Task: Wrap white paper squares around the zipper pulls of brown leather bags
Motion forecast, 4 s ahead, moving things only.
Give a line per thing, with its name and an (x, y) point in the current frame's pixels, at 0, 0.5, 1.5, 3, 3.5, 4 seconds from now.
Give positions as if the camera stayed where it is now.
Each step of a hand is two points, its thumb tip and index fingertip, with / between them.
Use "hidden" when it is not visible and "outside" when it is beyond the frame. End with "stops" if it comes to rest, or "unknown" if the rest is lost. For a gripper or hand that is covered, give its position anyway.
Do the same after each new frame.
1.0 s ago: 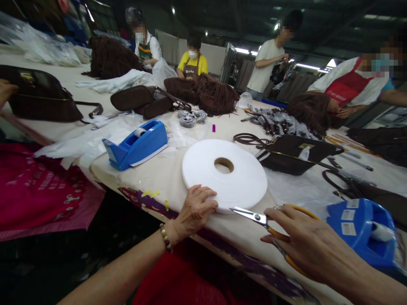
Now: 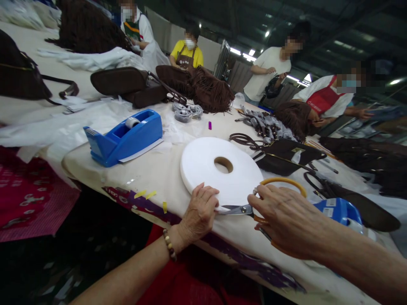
yellow-handled scissors: (252, 210) (244, 209) (242, 197) (259, 210) (266, 218) (272, 226)
left hand: (213, 207)/(219, 208) (213, 207)/(218, 208) (217, 205)/(219, 205) (216, 232)/(224, 234) (215, 228)/(231, 230) (214, 231)/(218, 239)
right hand: (258, 223)/(256, 213) (253, 217)/(248, 207) (235, 207)/(236, 203) (248, 246)/(248, 250) unknown

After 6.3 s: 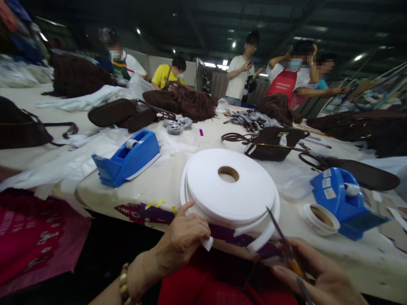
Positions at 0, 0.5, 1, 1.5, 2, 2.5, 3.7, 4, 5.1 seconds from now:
yellow-handled scissors: (289, 252) (276, 202) (257, 148) (273, 153) (288, 145) (313, 158) (359, 218) (357, 208) (356, 194)
bundle of white paper strips: (202, 237) (170, 186) (234, 142) (252, 146) (258, 146) (268, 165) (292, 177) (303, 182) (299, 179)
left hand: (201, 231)/(210, 243) (173, 196)/(173, 190) (241, 147)/(232, 137) (260, 151)/(250, 143) (260, 153)/(256, 155) (284, 163)/(278, 167) (308, 177)/(306, 178) (321, 182)/(318, 183) (323, 178)/(319, 181)
right hand: (276, 258)/(270, 243) (261, 206)/(262, 199) (242, 146)/(246, 146) (262, 149)/(259, 146) (275, 144)/(272, 141) (305, 149)/(300, 152) (347, 204)/(333, 220) (346, 196)/(331, 210) (349, 182)/(334, 205)

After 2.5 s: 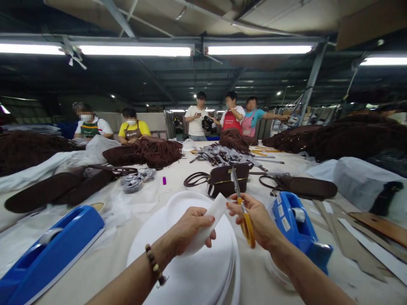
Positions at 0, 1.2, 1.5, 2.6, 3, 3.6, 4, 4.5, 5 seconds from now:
yellow-handled scissors: (242, 208) (307, 266) (299, 254) (291, 237) (290, 235) (288, 233) (285, 225) (281, 226) (281, 211)
bundle of white paper strips: (205, 227) (243, 224) (249, 232) (246, 229) (243, 230) (241, 223) (238, 221) (234, 227) (247, 225)
left hand: (218, 221)/(216, 226) (257, 219)/(255, 221) (265, 225)/(263, 227) (265, 220)/(263, 225) (264, 221)/(264, 228) (258, 217)/(259, 221) (255, 212)/(258, 217) (251, 217)/(255, 222) (268, 210)/(264, 219)
right hand: (230, 203)/(235, 200) (288, 253)/(290, 275) (282, 244)/(283, 262) (277, 227)/(282, 254) unknown

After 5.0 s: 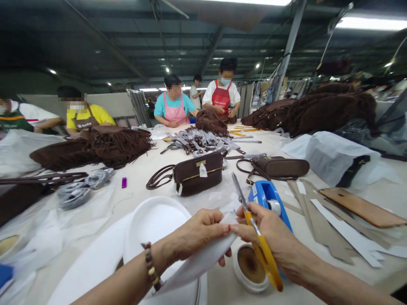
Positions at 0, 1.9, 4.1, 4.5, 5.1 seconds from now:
yellow-handled scissors: (251, 222) hidden hidden hidden outside
bundle of white paper strips: (205, 252) (201, 241) hidden hidden hidden
left hand: (233, 225)/(230, 233) (224, 222)/(227, 233) unknown

